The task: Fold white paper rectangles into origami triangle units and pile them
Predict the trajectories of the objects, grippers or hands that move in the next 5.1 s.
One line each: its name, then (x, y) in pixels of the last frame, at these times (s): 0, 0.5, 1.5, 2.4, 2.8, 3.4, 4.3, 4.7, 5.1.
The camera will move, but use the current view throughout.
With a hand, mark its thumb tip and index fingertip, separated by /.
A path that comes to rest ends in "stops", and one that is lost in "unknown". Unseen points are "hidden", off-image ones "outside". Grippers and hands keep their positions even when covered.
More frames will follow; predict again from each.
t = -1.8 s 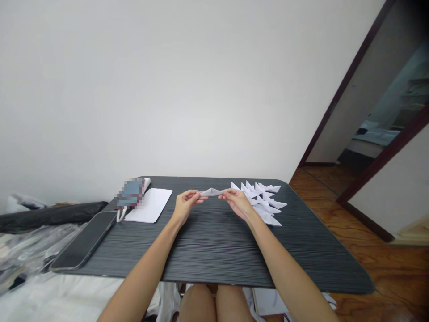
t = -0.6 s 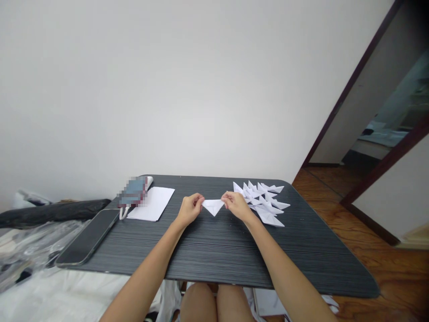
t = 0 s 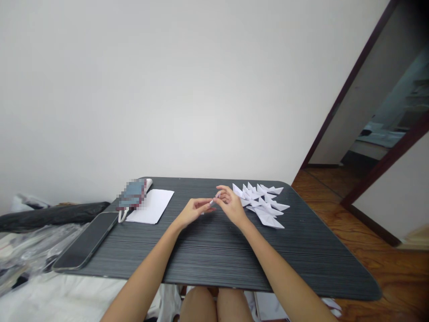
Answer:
left hand: (211, 205)/(217, 201) (213, 206)/(218, 203) (208, 203)/(212, 201) (205, 199)/(209, 197) (212, 205)/(208, 192) (213, 202)/(211, 209) (208, 199)/(210, 198) (210, 206)/(214, 199) (209, 201)/(211, 199)
right hand: (215, 199)/(216, 190) (211, 202)/(210, 192) (215, 205)/(212, 198) (216, 202)/(210, 195) (217, 201)/(213, 190) (217, 198)/(215, 203) (217, 200)/(217, 203) (220, 199)/(220, 198) (216, 205)/(214, 198)

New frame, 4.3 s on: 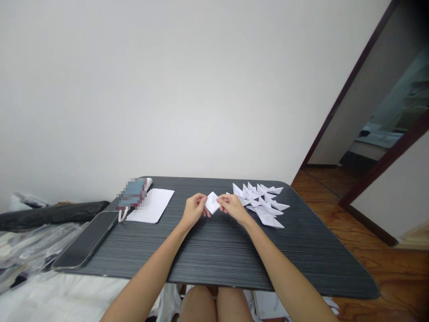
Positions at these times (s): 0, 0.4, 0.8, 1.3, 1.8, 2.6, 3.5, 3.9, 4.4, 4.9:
left hand: (208, 198)/(210, 198) (210, 205)/(214, 199) (209, 201)/(211, 199) (209, 201)/(210, 199) (212, 202)/(215, 204) (209, 202)/(212, 204) (207, 203)/(211, 201) (207, 199)/(211, 206) (211, 207)/(212, 211) (213, 208)/(212, 217)
right hand: (217, 199)/(217, 203) (220, 198)/(220, 198) (216, 205)/(214, 197) (219, 196)/(218, 196) (215, 201)/(219, 203) (218, 204)/(214, 201) (220, 205)/(214, 203) (219, 208)/(217, 213) (219, 200)/(216, 202) (214, 205)/(212, 206)

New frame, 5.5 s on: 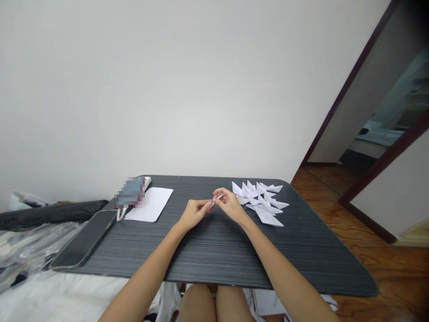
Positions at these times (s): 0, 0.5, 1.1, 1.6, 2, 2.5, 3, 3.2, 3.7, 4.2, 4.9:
left hand: (212, 205)/(216, 204) (212, 206)/(214, 197) (207, 200)/(207, 193) (207, 196)/(214, 199) (209, 203)/(212, 202) (208, 199)/(211, 198) (207, 196)/(213, 202) (210, 200)/(214, 203) (214, 206)/(214, 201) (217, 207)/(216, 204) (216, 205)/(217, 210)
right hand: (214, 199)/(214, 194) (211, 202)/(207, 195) (216, 200)/(208, 190) (214, 199)/(207, 195) (211, 201)/(206, 205) (212, 199)/(206, 199) (215, 201)/(205, 196) (215, 203)/(205, 198) (213, 202)/(211, 200) stops

